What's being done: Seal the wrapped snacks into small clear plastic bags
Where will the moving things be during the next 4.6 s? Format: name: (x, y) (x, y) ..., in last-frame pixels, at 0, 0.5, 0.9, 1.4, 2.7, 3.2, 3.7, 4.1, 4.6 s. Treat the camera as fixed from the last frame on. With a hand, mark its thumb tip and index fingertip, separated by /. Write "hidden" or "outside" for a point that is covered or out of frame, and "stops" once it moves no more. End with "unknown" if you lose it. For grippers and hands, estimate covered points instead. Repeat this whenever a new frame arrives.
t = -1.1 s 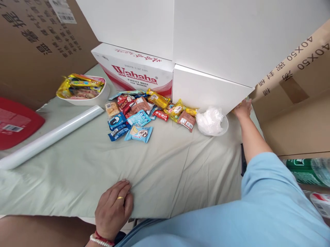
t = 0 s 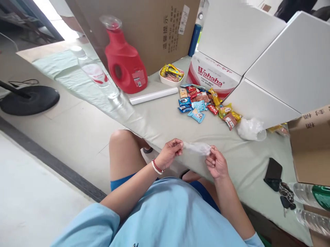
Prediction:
clear plastic sheet: (197, 148) (199, 156) (207, 154) (207, 154) hidden (187, 152) (194, 149) (202, 146) (199, 147)
left hand: (184, 143)/(182, 145) (190, 147)/(188, 151) (196, 157)/(197, 143) (200, 152)/(199, 146) unknown
right hand: (211, 149)/(211, 151) (208, 149)/(210, 149) (214, 149)/(216, 151) (213, 151)/(214, 154) (268, 124)/(280, 123) (292, 120)/(285, 113) (274, 128)/(273, 126) (203, 147)/(201, 147) (205, 149)/(203, 147)

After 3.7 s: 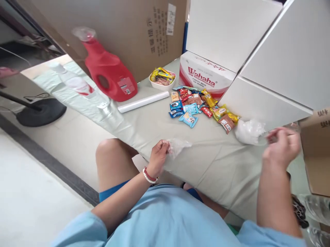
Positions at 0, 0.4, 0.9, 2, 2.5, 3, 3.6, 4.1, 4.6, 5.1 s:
clear plastic sheet: (184, 158) (189, 157) (185, 158) (197, 157) (193, 159) (184, 159) (198, 155) (200, 161) (191, 161) (192, 156)
pale blue snack packet: (189, 119) (189, 119) (189, 119) (189, 119) (189, 119) (189, 119) (189, 119) (189, 119) (189, 119) (197, 111)
right hand: (276, 131)/(275, 128) (189, 157)/(189, 156) (191, 160)/(191, 157) (200, 159)/(199, 152) (201, 187)/(196, 184) (205, 154)/(206, 149) (217, 164)/(221, 157) (218, 160)/(223, 153) (215, 166)/(210, 162) (196, 118)/(196, 111)

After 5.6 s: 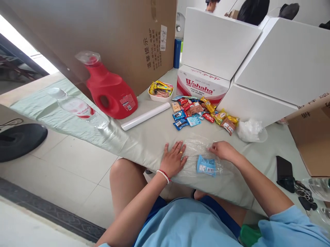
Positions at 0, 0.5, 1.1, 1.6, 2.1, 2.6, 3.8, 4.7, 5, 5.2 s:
clear plastic sheet: (204, 158) (204, 164) (204, 164) (204, 164) (204, 164) (203, 167) (213, 162) (210, 157) (207, 156) (206, 153)
bright blue snack packet: (194, 120) (195, 117) (244, 194) (209, 167) (212, 178) (208, 171) hidden hidden hidden hidden
left hand: (187, 156)/(187, 145) (186, 166)/(192, 158) (185, 194)/(195, 176) (184, 181)/(190, 175) (187, 175)/(190, 166) (189, 169)/(186, 171) (202, 153)/(200, 158) (204, 148)/(197, 138) (201, 144)/(199, 143) (192, 139)/(193, 140)
right hand: (206, 147)/(213, 153) (193, 121)/(192, 118) (236, 185)/(238, 190) (204, 161)/(202, 153) (210, 173)/(210, 164) (222, 164)/(215, 161) (226, 153)/(219, 151) (205, 167)/(199, 159) stops

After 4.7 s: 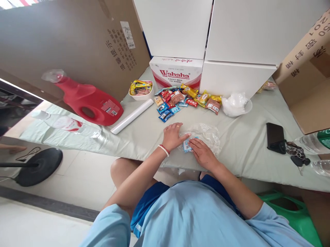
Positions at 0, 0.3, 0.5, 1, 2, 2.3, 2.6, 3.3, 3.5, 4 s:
clear plastic sheet: (201, 140) (199, 141) (197, 137) (197, 139) (191, 145) (199, 147) (198, 147) (188, 142) (190, 142) (192, 142)
left hand: (189, 132)/(182, 125) (187, 130)/(187, 129) (178, 128)/(180, 128) (192, 124)/(189, 122) (192, 151)/(195, 146) (192, 153)/(195, 146) (193, 155)/(196, 147) (185, 152)/(189, 148) (172, 141)/(176, 142) (176, 144)/(177, 145)
right hand: (193, 150)/(186, 143) (193, 149)/(186, 143) (193, 149)/(186, 143) (194, 149)/(187, 144) (205, 144)/(199, 141) (217, 155)/(213, 156) (213, 137)/(214, 136) (192, 140)/(190, 142) (193, 140)/(191, 141) (193, 141)/(189, 137)

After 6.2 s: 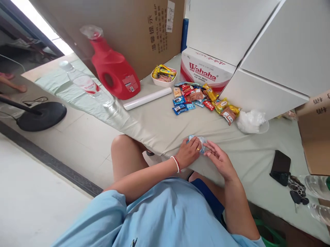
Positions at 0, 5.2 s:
pale blue snack packet: (199, 143) (300, 117)
left hand: (198, 151)/(202, 143) (194, 142)/(195, 142)

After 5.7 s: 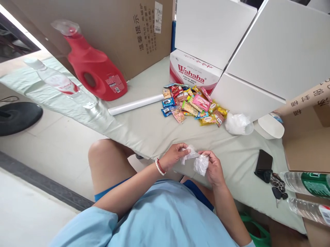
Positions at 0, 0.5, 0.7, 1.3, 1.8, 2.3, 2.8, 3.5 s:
clear plastic sheet: (201, 164) (200, 164) (207, 159) (201, 154) (196, 158) (193, 152) (194, 156) (194, 151)
crumpled clear plastic wad: (189, 154) (209, 135) stops
left hand: (192, 150)/(189, 151) (202, 132)/(199, 127) (208, 153)/(204, 147) (200, 158)/(195, 161) (186, 156)/(181, 157) (182, 150)/(177, 151) (193, 166)/(190, 159) (174, 152)/(171, 154)
right hand: (202, 157)/(202, 156) (207, 162)/(207, 160) (215, 161)/(213, 158) (207, 157)/(209, 154) (211, 159)/(212, 152) (202, 159)/(200, 152) (202, 153)/(204, 155) (217, 163)/(216, 162)

